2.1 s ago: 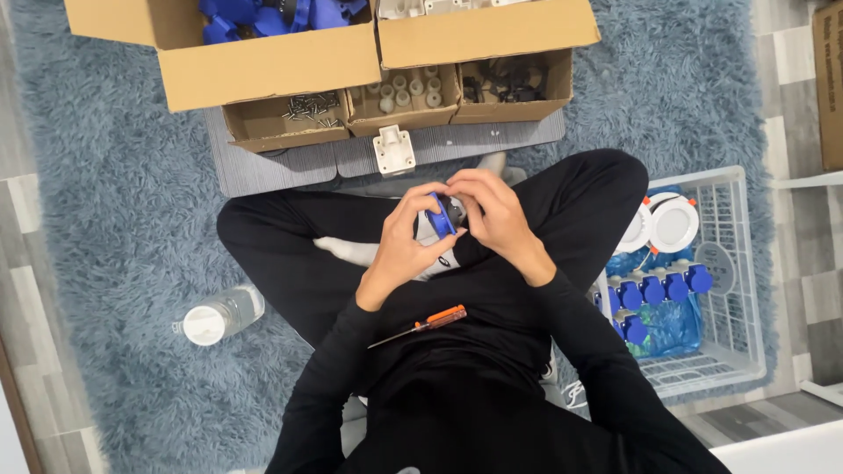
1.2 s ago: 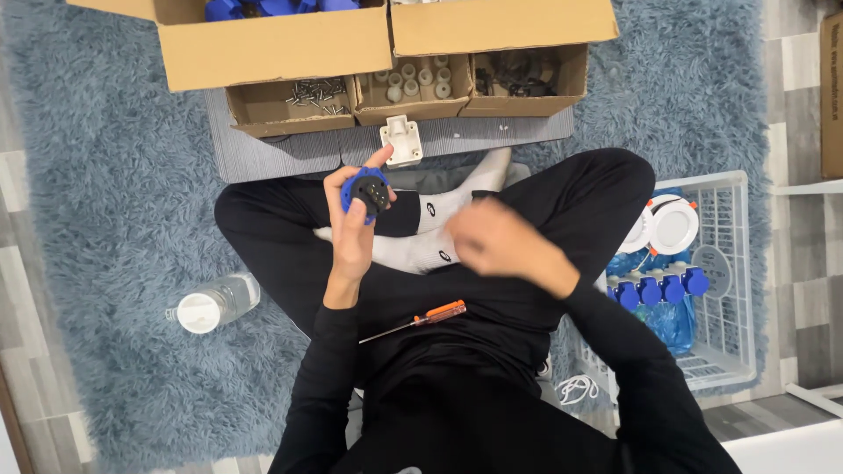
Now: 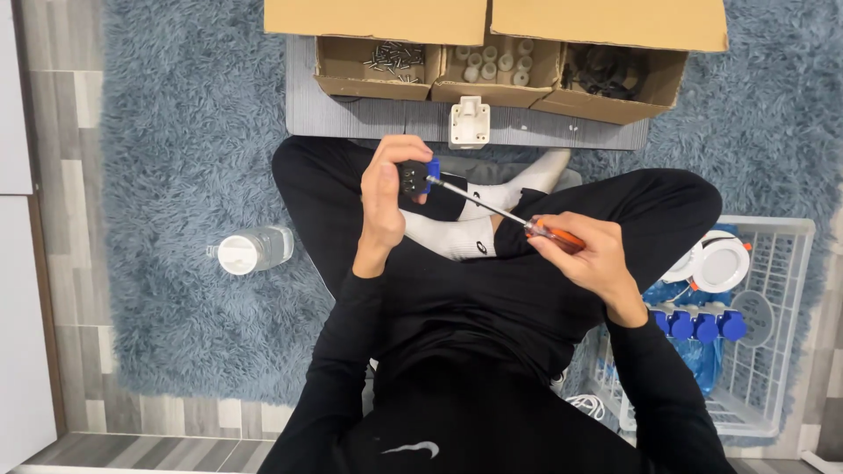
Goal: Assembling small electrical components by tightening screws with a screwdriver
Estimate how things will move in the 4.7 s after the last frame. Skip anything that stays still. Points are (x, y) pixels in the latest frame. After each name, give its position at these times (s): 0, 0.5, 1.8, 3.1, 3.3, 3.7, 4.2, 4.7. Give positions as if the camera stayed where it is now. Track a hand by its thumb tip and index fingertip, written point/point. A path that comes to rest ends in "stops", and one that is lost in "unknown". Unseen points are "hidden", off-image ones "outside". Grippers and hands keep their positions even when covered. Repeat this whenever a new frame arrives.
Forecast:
orange-handled screwdriver: (520, 221) (520, 220) (491, 236) (487, 242) (491, 231) (492, 239) (489, 244) (481, 242)
left hand: (383, 161)/(431, 158) (455, 174)/(440, 167) (432, 159)/(432, 176) (439, 158)/(435, 181) (438, 156)/(436, 178) (432, 151)/(430, 171) (437, 153)/(429, 175) (430, 151)/(425, 171)
right hand: (531, 241)/(536, 224) (532, 234)/(537, 218) (503, 255)/(502, 237) (502, 261)/(494, 249) (501, 250)/(502, 229) (505, 257)/(501, 241) (504, 257)/(490, 255) (495, 258)/(486, 249)

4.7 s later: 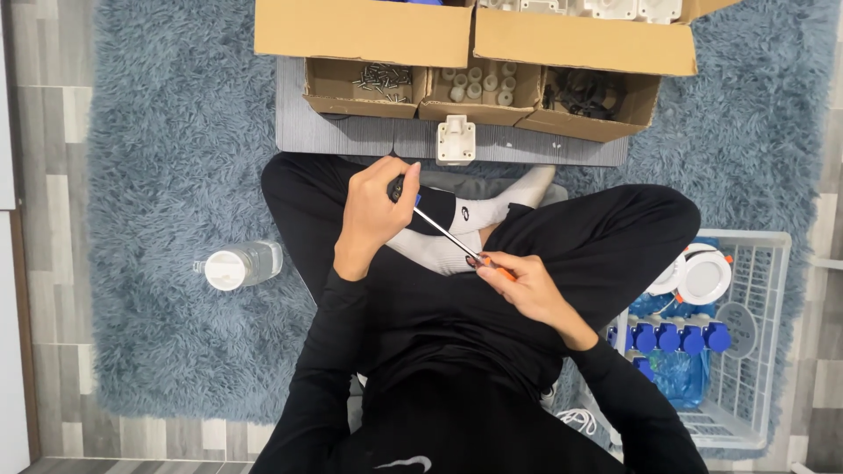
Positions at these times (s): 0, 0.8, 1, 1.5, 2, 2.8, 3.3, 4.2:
blue socket cover with black insert: (400, 190) (409, 196) (419, 210) (454, 213) (474, 210) (480, 197) (468, 147) hidden
orange-handled screwdriver: (472, 254) (437, 319) (459, 312) stops
left hand: (419, 166)/(415, 186) (436, 221)/(427, 177) (414, 190)/(434, 201) (439, 193)/(458, 198) (453, 177)/(475, 202) (495, 219)/(496, 177) (475, 168)/(471, 127) (438, 133)/(431, 103)
right hand: (484, 269)/(476, 261) (449, 322)/(448, 313) (459, 275)/(462, 268) (439, 232)/(463, 188) (493, 243)/(491, 197) (478, 215)/(494, 199) (507, 164)/(521, 142) (514, 162)/(513, 156)

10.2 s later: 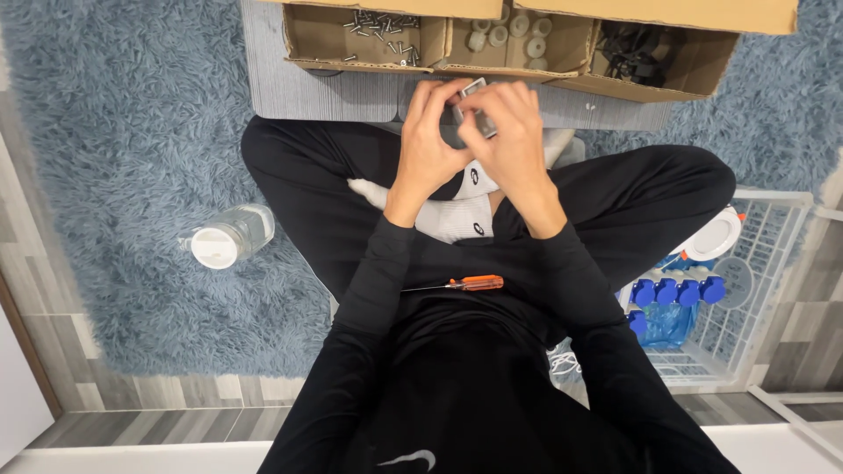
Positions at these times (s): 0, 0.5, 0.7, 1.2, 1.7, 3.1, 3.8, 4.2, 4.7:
white plastic socket housing: (474, 107) (483, 115) (490, 122) (491, 113) (492, 113) (481, 125) stops
left hand: (476, 136)/(468, 85) (502, 141)/(465, 98) (501, 152)/(466, 114) (499, 142)/(479, 104) stops
right hand: (467, 118)/(461, 107) (502, 130)/(501, 117) (504, 119)/(505, 107) (488, 124)/(485, 113) (481, 124)/(476, 116) stops

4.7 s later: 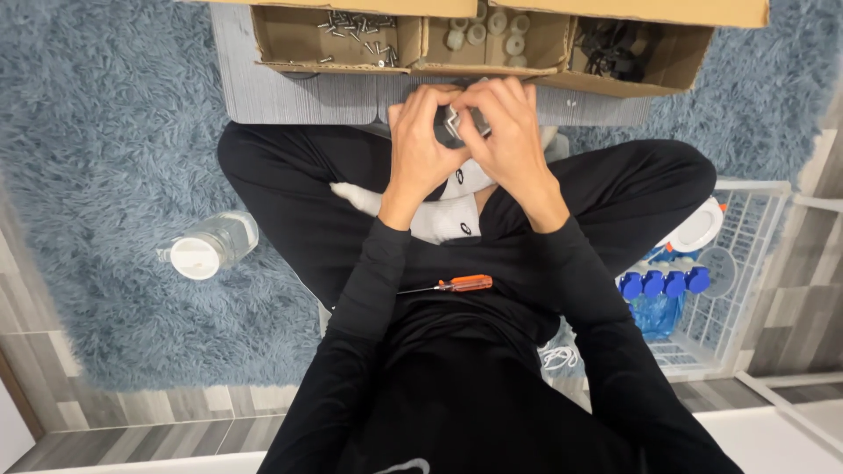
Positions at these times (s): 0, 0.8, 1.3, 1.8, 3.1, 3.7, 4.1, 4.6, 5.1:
white plastic socket housing: (465, 116) (468, 111) (470, 108) (468, 111) (472, 107) (451, 126) (461, 141) (472, 145) (476, 152)
left hand: (476, 138)/(461, 101) (474, 136)/(460, 101) (480, 136)/(460, 100) (477, 136)/(459, 100) (471, 120)/(464, 99) (464, 152)/(442, 106) (478, 167)/(461, 108) (488, 179)/(463, 118) (470, 176)/(465, 122)
right hand: (460, 115)/(458, 107) (460, 116)/(457, 109) (468, 115)/(466, 103) (461, 115)/(458, 106) (463, 109)/(458, 106) (510, 106)/(508, 100) (502, 106)/(497, 103) (518, 131)/(497, 110) (448, 177)/(515, 108)

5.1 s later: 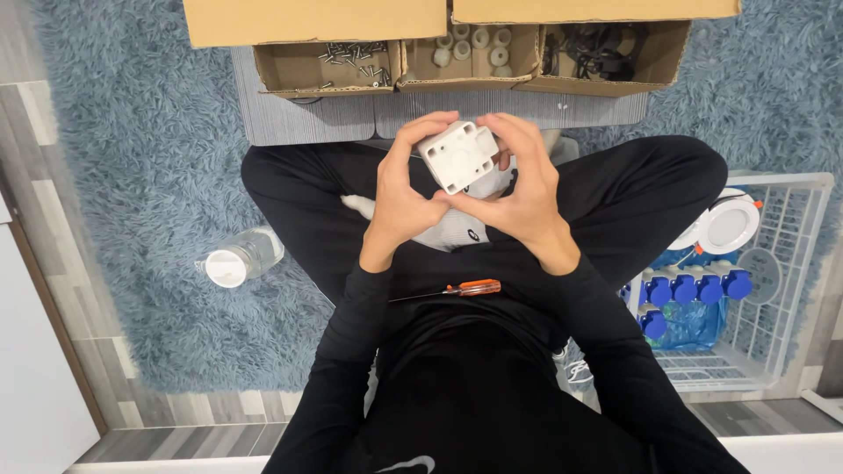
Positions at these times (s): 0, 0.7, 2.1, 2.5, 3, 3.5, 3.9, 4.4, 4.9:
white plastic socket housing: (460, 157) (456, 157) (438, 147) (452, 127) outside hidden hidden hidden hidden
left hand: (460, 180)/(447, 130) (469, 182)/(449, 127) (424, 153)/(419, 114) (437, 176)/(421, 143) (453, 186)/(459, 160) (450, 175)/(454, 158) (474, 178)/(472, 164) (496, 177)/(488, 169) (491, 184)/(482, 173)
right hand: (437, 182)/(488, 113) (439, 181)/(484, 115) (462, 160)/(457, 114) (463, 149)/(451, 107) outside unknown

